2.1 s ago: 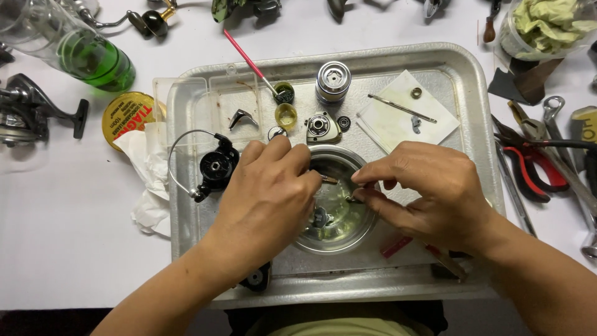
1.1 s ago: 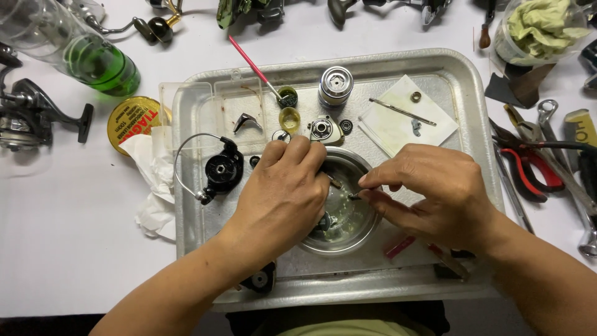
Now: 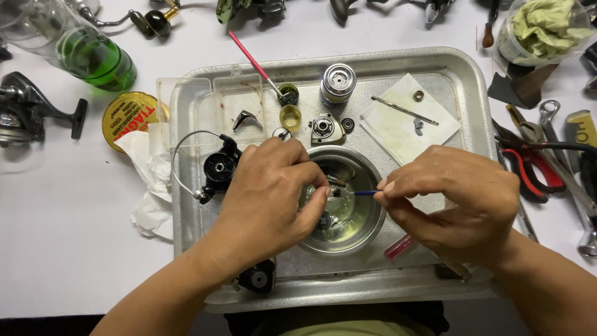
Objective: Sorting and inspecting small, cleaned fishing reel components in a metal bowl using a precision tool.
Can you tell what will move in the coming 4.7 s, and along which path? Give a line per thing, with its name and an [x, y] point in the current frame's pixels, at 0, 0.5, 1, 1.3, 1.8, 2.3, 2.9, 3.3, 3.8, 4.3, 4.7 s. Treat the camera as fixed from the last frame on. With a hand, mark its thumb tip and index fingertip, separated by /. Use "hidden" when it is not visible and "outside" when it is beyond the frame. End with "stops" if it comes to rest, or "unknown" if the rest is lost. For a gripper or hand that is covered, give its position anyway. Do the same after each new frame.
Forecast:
small blue-handled brush: [366, 192] [370, 187] [370, 182] [368, 183] [378, 181] [370, 178] [374, 194] [362, 221] [373, 220] [374, 191] [371, 193]
toothed silver washer: [328, 191] [327, 192] hidden hidden hidden hidden hidden hidden hidden [413, 121] [413, 121]
left hand: [326, 190]/[317, 189] [325, 191]/[316, 185] [337, 179]/[318, 187] [344, 180]/[326, 185] [338, 176]/[342, 188] [335, 168]/[328, 180] [315, 160]/[307, 159] [345, 127]/[331, 128] [397, 95]/[393, 112] [330, 156]/[319, 162] [309, 177]/[300, 190]
right hand: [375, 197]/[387, 197] [379, 178]/[384, 184] [383, 177]/[396, 172] [378, 181]/[389, 178] [395, 174]/[412, 168] [382, 175]/[390, 174] [385, 203]/[391, 200] [364, 247]/[373, 246] [381, 241]/[376, 235] [381, 196]/[387, 194] [377, 197]/[382, 197]

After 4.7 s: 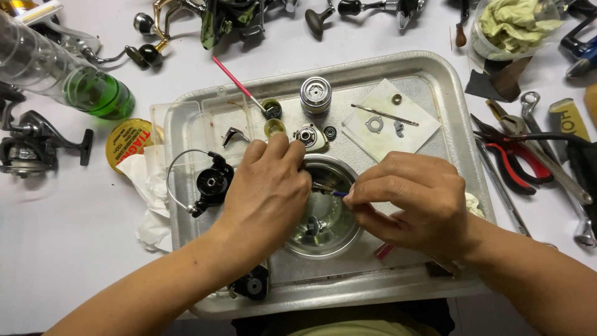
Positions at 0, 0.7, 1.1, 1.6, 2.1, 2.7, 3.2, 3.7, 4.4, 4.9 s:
small blue-handled brush: [340, 194] [341, 196] [342, 195] [343, 196] [342, 196] [341, 199] [342, 201] [343, 199] [337, 211] [346, 194]
left hand: [294, 183]/[287, 196] [292, 188]/[292, 196] [299, 187]/[291, 194] [299, 188]/[290, 187] [288, 194]/[286, 199] [288, 188]/[286, 197] [302, 192]/[292, 191] [293, 186]/[291, 191] [311, 204]/[305, 203] [305, 208]/[302, 204]
right hand: [346, 198]/[350, 198] [347, 204]/[351, 201] [349, 205]/[352, 200] [347, 202]/[353, 201] [345, 202]/[352, 201] [347, 206]/[351, 203] [345, 206]/[351, 205] [347, 207]/[352, 204] [352, 228]/[352, 215] [356, 202]/[362, 197]

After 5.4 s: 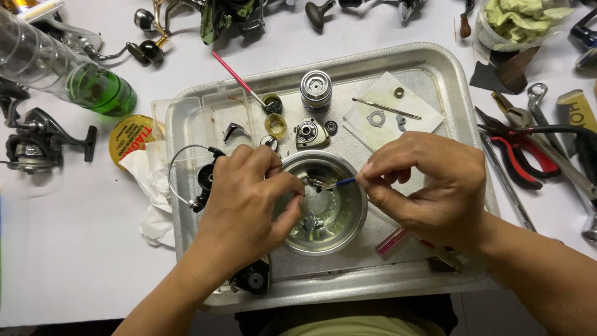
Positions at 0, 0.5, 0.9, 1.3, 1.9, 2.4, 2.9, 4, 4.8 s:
small blue-handled brush: [346, 182] [335, 225] [338, 215] [341, 206] [345, 194] [338, 193] [344, 192] [318, 184] [319, 174]
left hand: [302, 202]/[290, 192] [299, 173]/[288, 175] [409, 120]/[394, 133] [398, 112]/[382, 120] [298, 166]/[288, 176] [312, 176]/[302, 182] [293, 178]/[290, 185] [313, 196]/[305, 190] [295, 180]/[294, 190]
right hand: [356, 178]/[366, 176] [342, 245]/[343, 240] [340, 255]/[346, 253] [344, 243]/[350, 244] [351, 192]/[358, 192] [351, 192]/[345, 192] [355, 184]/[348, 185] [323, 195]/[320, 185] [319, 178]/[320, 168]

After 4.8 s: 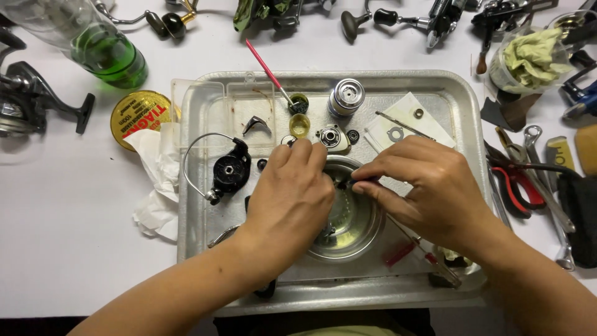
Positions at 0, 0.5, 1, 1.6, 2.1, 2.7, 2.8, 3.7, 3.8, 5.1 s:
small blue-handled brush: [354, 181] [361, 190] [363, 195] [360, 191] [357, 189] [360, 194] [362, 194] [367, 187] [367, 185] [374, 184]
brass pinion gear: hidden [342, 191] [338, 195] [337, 192] [326, 195] [341, 196] [341, 196] hidden hidden [327, 193]
left hand: [318, 184]/[314, 194] [331, 197]/[322, 186] [339, 201]/[327, 189] [338, 195]/[321, 192] [330, 201]/[312, 198] [351, 201]/[337, 190] [346, 199]/[338, 192] [328, 199]/[333, 186] [326, 196]/[331, 187] [326, 197]/[334, 179]
right hand: [354, 185]/[356, 176] [359, 190]/[357, 183] [349, 195]/[351, 188] [341, 196]/[344, 184] [350, 189]/[355, 184] [351, 195]/[353, 186] [351, 194]/[351, 185] [362, 197]/[359, 183] [363, 194]/[359, 180] [372, 183]/[371, 183]

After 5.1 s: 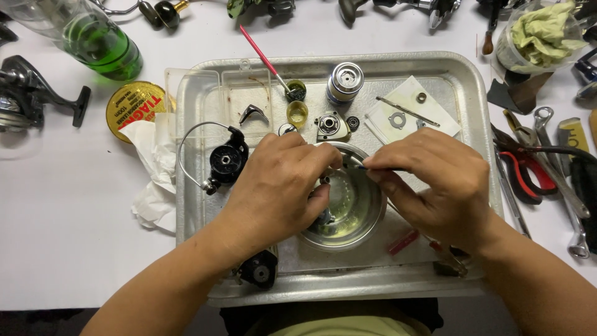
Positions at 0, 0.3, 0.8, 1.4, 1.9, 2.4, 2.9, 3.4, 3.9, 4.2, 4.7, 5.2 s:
small blue-handled brush: [371, 168] [366, 180] [354, 185] [359, 173] [369, 173] [366, 173] [372, 168] [368, 171] [370, 181] [360, 191] [374, 181] [371, 179]
brass pinion gear: [325, 180] [326, 181] [328, 185] [328, 180] [327, 180] [335, 177] [338, 175] [338, 177] stops
left hand: [323, 185]/[332, 165] [320, 184]/[336, 164] [324, 191]/[336, 172] [329, 186]/[340, 169] [329, 190]/[324, 178] [334, 189]/[332, 172] [338, 180]/[333, 172] [325, 184]/[312, 190] [334, 194]/[337, 166] [334, 190]/[336, 163] [331, 193]/[334, 172] [331, 187]/[336, 172]
right hand: [370, 167]/[369, 167] [361, 181]/[362, 177] [367, 190]/[364, 185] [363, 169]/[357, 169] [377, 168]/[382, 161] [370, 169]/[372, 164] [381, 156]/[385, 154] [362, 172]/[361, 170] [380, 184]/[381, 181] [370, 201]/[368, 194] [372, 185]/[368, 171] [372, 178]/[367, 176]

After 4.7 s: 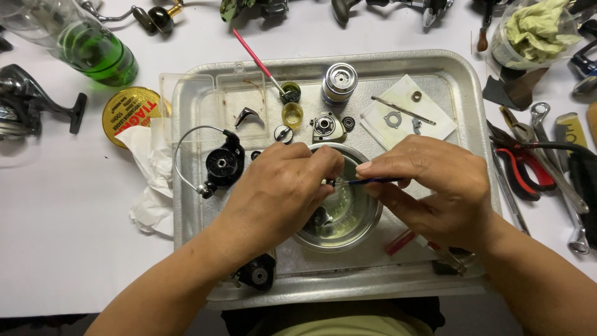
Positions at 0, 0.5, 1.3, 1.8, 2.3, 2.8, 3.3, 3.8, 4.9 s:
small blue-handled brush: [368, 181] [364, 179] [356, 178] [359, 170] [356, 179] [361, 177] [372, 173] [366, 175] [361, 175]
left hand: [327, 193]/[329, 172] [326, 188]/[331, 172] [323, 196]/[324, 171] [323, 173]/[329, 164] [324, 182]/[309, 190] [329, 194]/[330, 171] [336, 187]/[340, 164] [332, 192]/[341, 169] [326, 196]/[327, 176]
right hand: [365, 186]/[360, 171] [365, 178]/[360, 176] [365, 180]/[365, 175] [367, 168]/[368, 164] [359, 177]/[359, 172] [366, 174]/[372, 171] [384, 165]/[395, 162] [377, 170]/[384, 164] [366, 175]/[374, 169]

